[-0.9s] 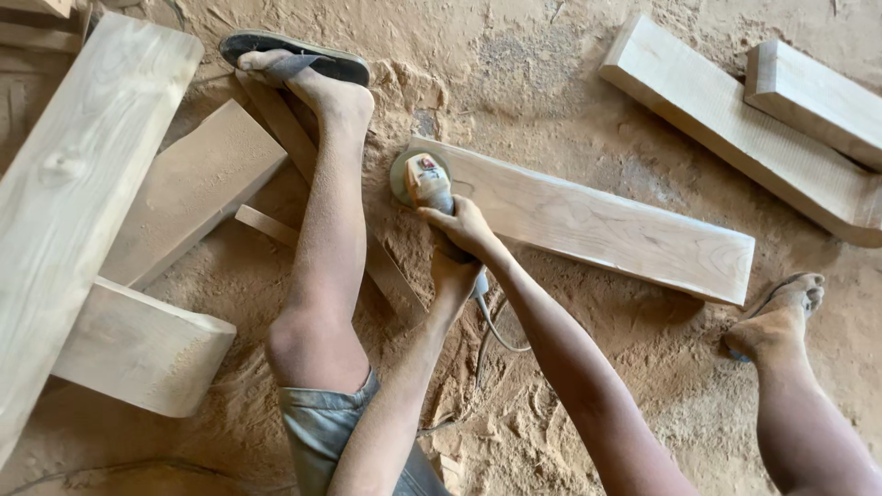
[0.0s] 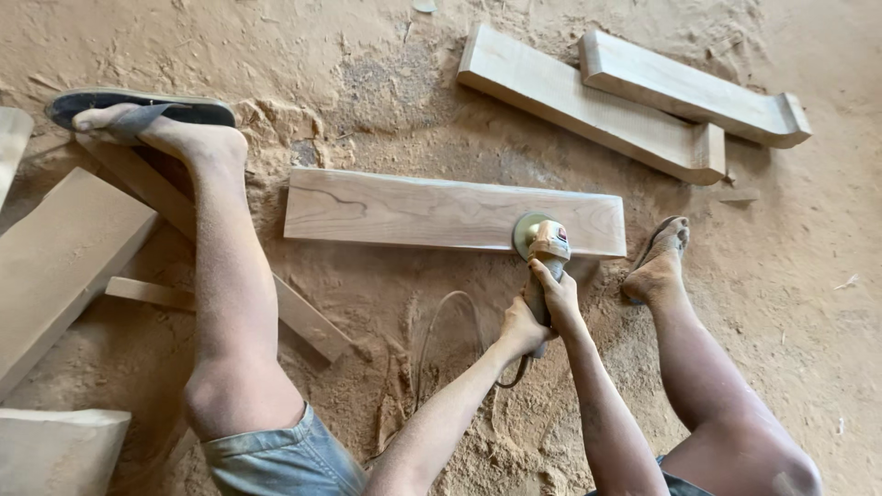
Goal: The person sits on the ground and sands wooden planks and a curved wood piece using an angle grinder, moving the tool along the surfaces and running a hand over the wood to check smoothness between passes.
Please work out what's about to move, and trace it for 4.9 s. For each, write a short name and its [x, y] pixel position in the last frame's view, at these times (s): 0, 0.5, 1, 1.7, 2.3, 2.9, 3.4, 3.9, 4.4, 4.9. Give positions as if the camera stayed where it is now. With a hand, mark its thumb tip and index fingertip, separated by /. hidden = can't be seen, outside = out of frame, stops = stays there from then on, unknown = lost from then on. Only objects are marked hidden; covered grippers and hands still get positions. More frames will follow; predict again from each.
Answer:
corded angle grinder with sanding disc: [544, 269] [431, 253] [573, 248] [416, 259] [579, 280] [610, 238] [512, 221] [371, 209] [400, 226] [489, 263]
left hand: [561, 329]/[531, 305] [465, 291]/[458, 280] [582, 305]/[566, 295] [444, 297]/[441, 292] [590, 343]/[561, 317] [607, 299]/[583, 278] [533, 278]/[514, 262] [359, 179]/[361, 179] [183, 156]/[127, 90] [483, 256]/[456, 239]
right hand: [535, 262]/[532, 265] [419, 255]/[430, 251] [565, 246]/[559, 253] [402, 267]/[419, 264] [572, 274]/[569, 278] [609, 228]/[611, 225] [502, 211]/[502, 219] [349, 200]/[362, 214] [382, 224]/[391, 225] [477, 256]/[477, 261]

